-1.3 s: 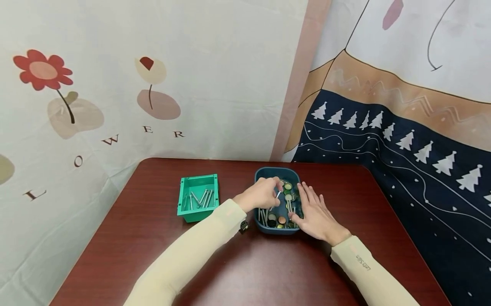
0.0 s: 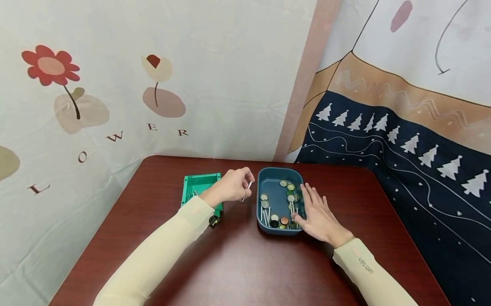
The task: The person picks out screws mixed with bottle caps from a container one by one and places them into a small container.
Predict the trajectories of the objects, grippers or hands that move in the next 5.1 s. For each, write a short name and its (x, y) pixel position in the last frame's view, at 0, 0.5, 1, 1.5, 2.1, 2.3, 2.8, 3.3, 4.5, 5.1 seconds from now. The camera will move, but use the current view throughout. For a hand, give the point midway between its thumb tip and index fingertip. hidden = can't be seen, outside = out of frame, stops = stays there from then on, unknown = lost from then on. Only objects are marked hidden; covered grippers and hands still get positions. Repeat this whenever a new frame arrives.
long silver screw: (247, 190) (235, 187) (221, 186) (212, 184) (203, 187) (203, 188) hidden hidden hidden hidden
left hand: (245, 187) (233, 185) (219, 183) (208, 183) (202, 186) (202, 185) (201, 182) (206, 176) (246, 185) (264, 194)

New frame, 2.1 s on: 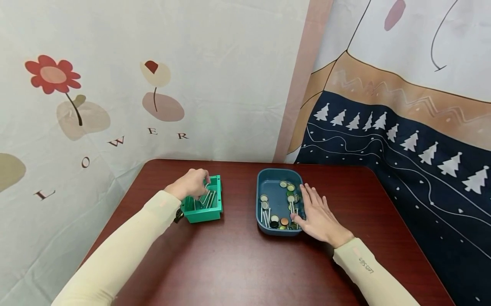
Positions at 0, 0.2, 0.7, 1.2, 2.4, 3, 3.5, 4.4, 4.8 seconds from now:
left hand: (202, 188) (202, 188) (201, 184) (206, 179) (245, 186) (263, 194) (271, 201) (285, 209) (287, 212)

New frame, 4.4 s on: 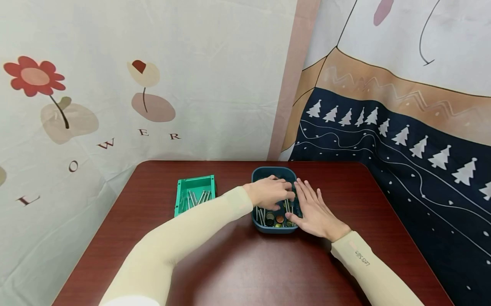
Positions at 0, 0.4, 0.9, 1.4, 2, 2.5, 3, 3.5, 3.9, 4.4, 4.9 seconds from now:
long silver screw: hidden hidden (284, 210) (282, 207) (277, 203) (270, 199) (262, 189) (242, 184) (219, 180) (206, 177) (199, 183)
left hand: (280, 207) (283, 210) (277, 210) (271, 208) (265, 204) (262, 202) (260, 193) (239, 186) (216, 182) (203, 178) (197, 182)

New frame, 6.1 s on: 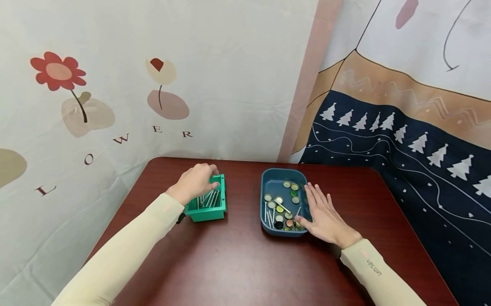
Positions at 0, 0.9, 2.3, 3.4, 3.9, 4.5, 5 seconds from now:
left hand: (211, 180) (236, 184) (272, 206) (277, 214) (273, 210) stops

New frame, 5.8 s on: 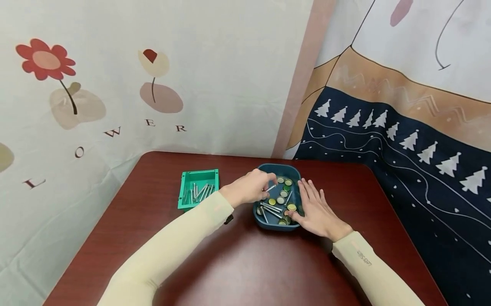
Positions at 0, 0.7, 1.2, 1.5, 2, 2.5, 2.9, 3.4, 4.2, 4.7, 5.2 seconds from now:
long silver screw: (270, 189) (255, 183) (245, 179) (240, 178) (226, 176) (212, 175) (204, 178) (200, 182) hidden hidden hidden
left hand: (267, 191) (252, 185) (242, 182) (238, 180) (223, 177) (210, 174) (202, 176) (198, 179) (199, 178) (209, 174) (228, 175)

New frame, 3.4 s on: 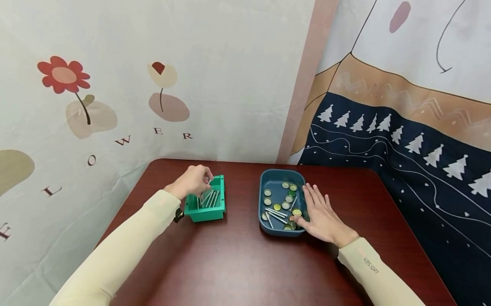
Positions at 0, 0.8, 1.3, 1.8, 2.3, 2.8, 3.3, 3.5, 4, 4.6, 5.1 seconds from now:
left hand: (204, 185) (205, 184) (215, 180) (233, 180) (251, 189) (267, 198) (277, 206) (279, 210) (279, 217) stops

